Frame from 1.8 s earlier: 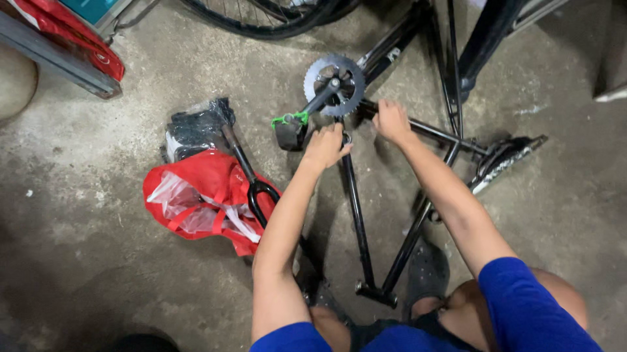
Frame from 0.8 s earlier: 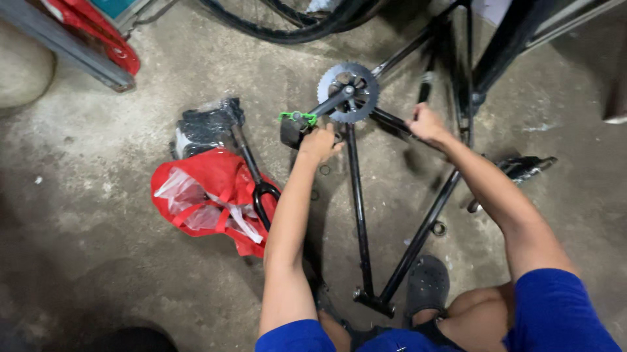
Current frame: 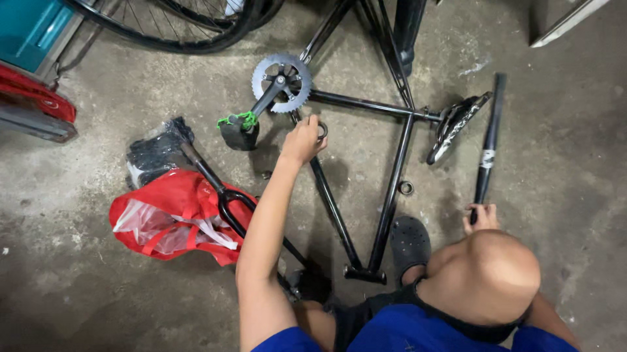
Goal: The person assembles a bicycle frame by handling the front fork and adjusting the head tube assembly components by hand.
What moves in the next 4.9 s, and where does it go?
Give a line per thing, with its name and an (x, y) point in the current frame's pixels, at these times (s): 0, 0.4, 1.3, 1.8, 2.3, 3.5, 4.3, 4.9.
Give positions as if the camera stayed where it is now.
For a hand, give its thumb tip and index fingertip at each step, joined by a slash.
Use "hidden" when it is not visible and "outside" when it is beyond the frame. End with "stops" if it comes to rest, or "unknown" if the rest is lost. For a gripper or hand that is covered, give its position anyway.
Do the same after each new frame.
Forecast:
black bicycle frame with crankset and saddle: (361, 104) (365, 104) (364, 109) (372, 107) (376, 103) (374, 94) (371, 86) (367, 77)
black handlebar with white logo: (488, 158) (503, 167) stops
metal headset cup ring: (320, 130) (315, 146) hidden hidden (321, 203) stops
left hand: (324, 138)/(313, 121) (322, 150)/(313, 139) (301, 193)/(297, 179) (314, 201)/(311, 182) (345, 177)/(336, 180) (353, 190)/(347, 191) (340, 166)/(334, 164) (341, 156)/(331, 152)
right hand: (460, 211)/(466, 199) (447, 189)/(450, 178) (400, 180)/(402, 165) (404, 165)/(415, 171) (401, 143)/(402, 154) (410, 141)/(415, 144) (405, 125)/(408, 130) (399, 112)/(400, 122)

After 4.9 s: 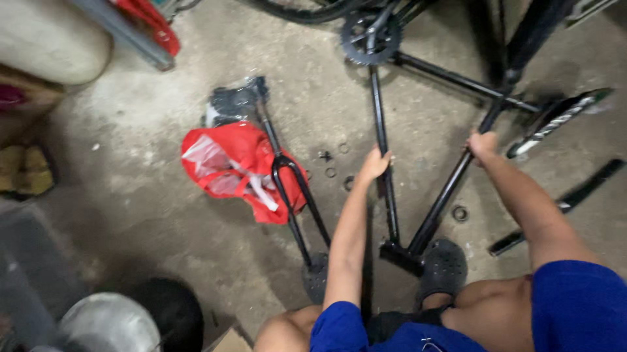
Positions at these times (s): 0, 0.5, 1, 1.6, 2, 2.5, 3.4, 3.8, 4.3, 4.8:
black bicycle frame with crankset and saddle: (449, 76) (442, 102) (455, 80) (455, 80) (455, 80) (447, 77) (459, 77) (462, 75) (455, 69) (463, 96)
left hand: (391, 149)/(382, 142) (374, 145)/(372, 139) (355, 168)/(349, 159) (359, 181)/(346, 160) (393, 239)/(380, 234) (391, 234)/(383, 238) (395, 237)/(388, 239) (399, 226)/(387, 228) (403, 168)/(395, 168) (402, 193)/(399, 189)
right hand: (469, 124)/(466, 135) (443, 173)/(453, 174) (546, 311)/(545, 311) outside (422, 215)/(427, 194) (449, 221)/(453, 208) (458, 205)/(443, 182) (446, 188)/(440, 183) (449, 196)/(437, 190) (442, 218)/(442, 215)

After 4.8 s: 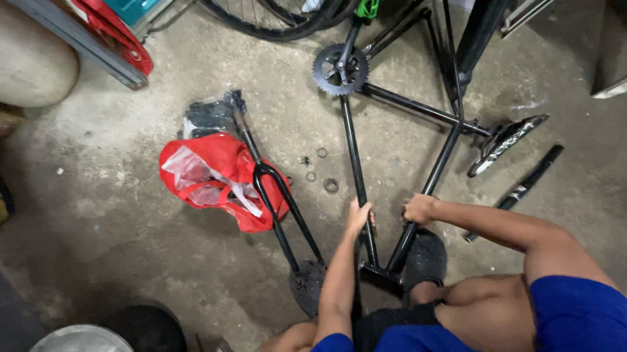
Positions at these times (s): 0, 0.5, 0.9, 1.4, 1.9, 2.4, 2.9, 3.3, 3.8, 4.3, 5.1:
black bicycle frame with crankset and saddle: (411, 105) (410, 107) (413, 103) (410, 101) (416, 98) (412, 85) (418, 69) (425, 55) (439, 51) (428, 55) (411, 60)
left hand: (372, 200)/(369, 197) (372, 182)/(364, 180) (373, 183)/(361, 177) (373, 186)/(357, 176) (379, 187)/(370, 177) (368, 162)/(379, 154) (372, 96)/(378, 88) (397, 84)/(399, 72) (432, 59)/(431, 46) (419, 37)/(418, 29) (376, 87)/(376, 73)
right hand: (412, 220)/(412, 217) (418, 224)/(418, 221) (414, 221)/(415, 219) (417, 224)/(415, 220) (426, 230)/(423, 222) (424, 227)/(419, 216) (415, 210)/(423, 206) (427, 198)/(445, 204) (432, 213)/(434, 206) (415, 202)/(413, 196) (387, 231)/(386, 214)

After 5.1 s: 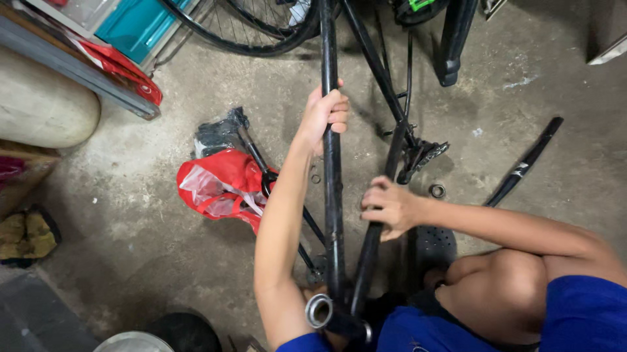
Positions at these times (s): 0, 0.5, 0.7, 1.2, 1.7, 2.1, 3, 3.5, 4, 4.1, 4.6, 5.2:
black bicycle frame with crankset and saddle: (376, 66) (365, 60) (360, 62) (361, 64) (362, 66) (358, 66) (387, 102) (387, 110) (396, 126) (396, 128) (396, 133) (391, 139)
left hand: (343, 96)/(343, 83) (338, 107)/(336, 93) (333, 112)/(331, 98) (341, 120)/(336, 107) (340, 123)/(335, 110) (336, 123)/(331, 111) (323, 168)/(318, 159) (323, 175)/(321, 169) (335, 183)/(334, 180) (336, 184)/(334, 181) (340, 186)/(338, 183) (313, 121)/(313, 122)
right hand: (375, 231)/(372, 214) (410, 117)/(406, 118) (393, 124)/(390, 128) (382, 136)/(381, 140) (383, 136)/(389, 148) (404, 91)/(387, 110) (434, 109)/(437, 116) (441, 105)/(442, 111) (442, 120)/(441, 123) (444, 124)/(442, 127) (435, 129)/(436, 138) (428, 139)/(435, 144)

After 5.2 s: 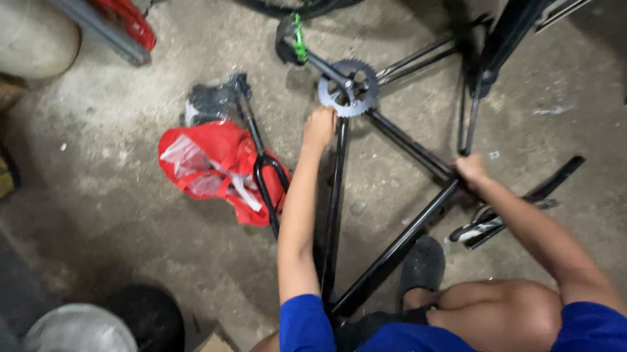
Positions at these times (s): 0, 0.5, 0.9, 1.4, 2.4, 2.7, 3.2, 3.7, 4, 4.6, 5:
black bicycle frame with crankset and saddle: (411, 146) (409, 149) (399, 140) stops
left hand: (333, 115)/(332, 115) (345, 89)/(346, 83) (349, 85)/(342, 86) (343, 94)/(341, 88) (342, 101)/(341, 87) (347, 100)/(345, 79) (345, 99)/(339, 88) (342, 102)/(338, 87) (343, 98)/(340, 81) (341, 91)/(338, 87) (342, 89)/(340, 85)
right hand: (452, 154)/(457, 161) (454, 161)/(464, 160) (403, 148)/(416, 131) (402, 152)/(410, 142) stops

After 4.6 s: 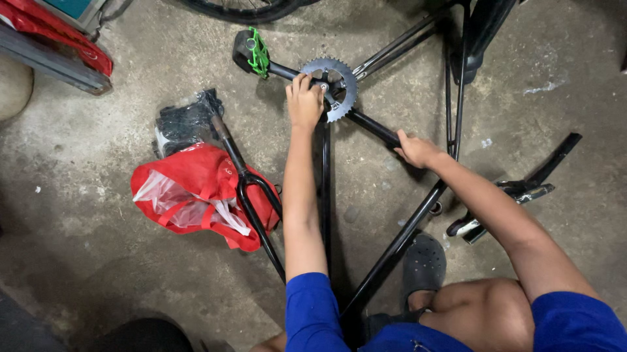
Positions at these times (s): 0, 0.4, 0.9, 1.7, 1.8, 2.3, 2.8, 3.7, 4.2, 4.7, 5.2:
left hand: (324, 91)/(320, 87) (325, 88)/(322, 84) (316, 83)/(312, 74) (314, 100)/(317, 84) (316, 103)/(320, 80) (314, 103)/(321, 77) (316, 99)/(318, 88) (322, 97)/(323, 79) (331, 79)/(320, 82) (332, 83)/(318, 82) (330, 80)/(321, 89)

